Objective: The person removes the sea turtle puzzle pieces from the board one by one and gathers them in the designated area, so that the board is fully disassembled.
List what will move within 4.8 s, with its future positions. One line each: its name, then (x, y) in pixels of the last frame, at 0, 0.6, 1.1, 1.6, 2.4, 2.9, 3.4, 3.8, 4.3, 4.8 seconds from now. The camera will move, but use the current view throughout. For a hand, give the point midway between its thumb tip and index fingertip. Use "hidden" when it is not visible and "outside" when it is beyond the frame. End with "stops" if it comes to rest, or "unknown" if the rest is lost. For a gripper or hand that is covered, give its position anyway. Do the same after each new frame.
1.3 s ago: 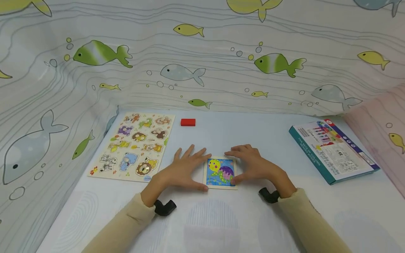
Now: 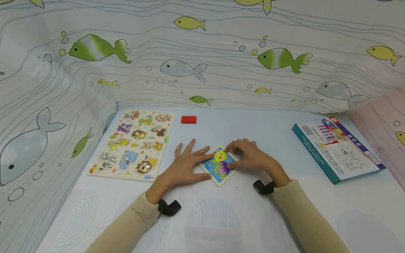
yellow and blue turtle face puzzle piece: (220, 154) (220, 153) (220, 153) (221, 153) (219, 152) (219, 150) (227, 144) (233, 141) (232, 141) (231, 129)
right hand: (223, 161) (218, 157) (218, 157) (218, 156) (216, 152) (216, 150) (223, 142) (229, 141) (228, 142) (226, 130)

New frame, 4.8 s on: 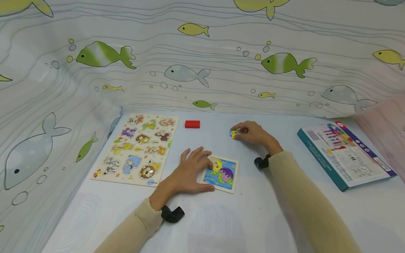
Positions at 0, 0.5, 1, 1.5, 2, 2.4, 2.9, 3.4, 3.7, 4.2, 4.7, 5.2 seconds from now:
right hand: (230, 134) (234, 129) (230, 128) (231, 127) (232, 138) (226, 155) (219, 162) stops

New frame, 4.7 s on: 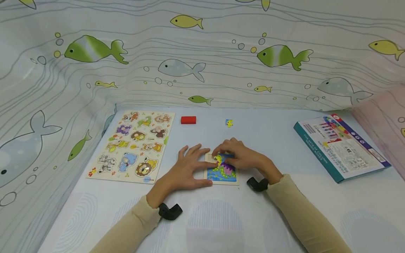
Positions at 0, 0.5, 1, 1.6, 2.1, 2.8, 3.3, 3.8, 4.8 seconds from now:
blue puzzle piece with yellow patch: (220, 158) (221, 158) (221, 156) (224, 147) (237, 137) (241, 138) (242, 138) (244, 133) (241, 125)
right hand: (216, 159) (216, 159) (216, 157) (223, 146) (237, 135) (239, 138) (239, 139) (241, 134) (239, 126)

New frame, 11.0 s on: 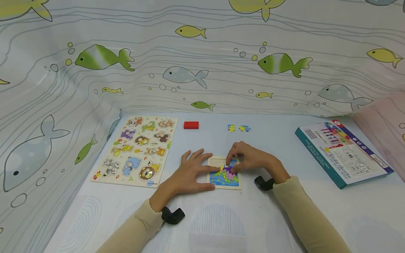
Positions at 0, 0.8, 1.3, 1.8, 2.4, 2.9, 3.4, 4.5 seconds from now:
blue puzzle piece with purple tab: (233, 162) (233, 162) (233, 162) (233, 163) (232, 162) (232, 159) (235, 149) (257, 135)
right hand: (226, 170) (227, 170) (227, 171) (227, 171) (226, 167) (225, 162) (232, 149) (255, 134)

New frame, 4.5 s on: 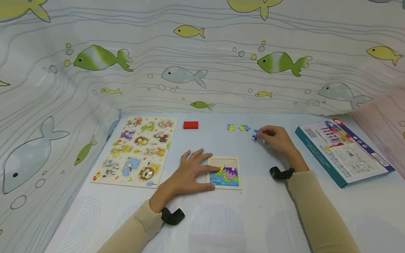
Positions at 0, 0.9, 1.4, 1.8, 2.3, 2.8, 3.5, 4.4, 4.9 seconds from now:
right hand: (254, 133) (255, 129) (254, 130) (253, 131) (252, 129) (253, 129) (254, 127) (249, 137) (228, 155)

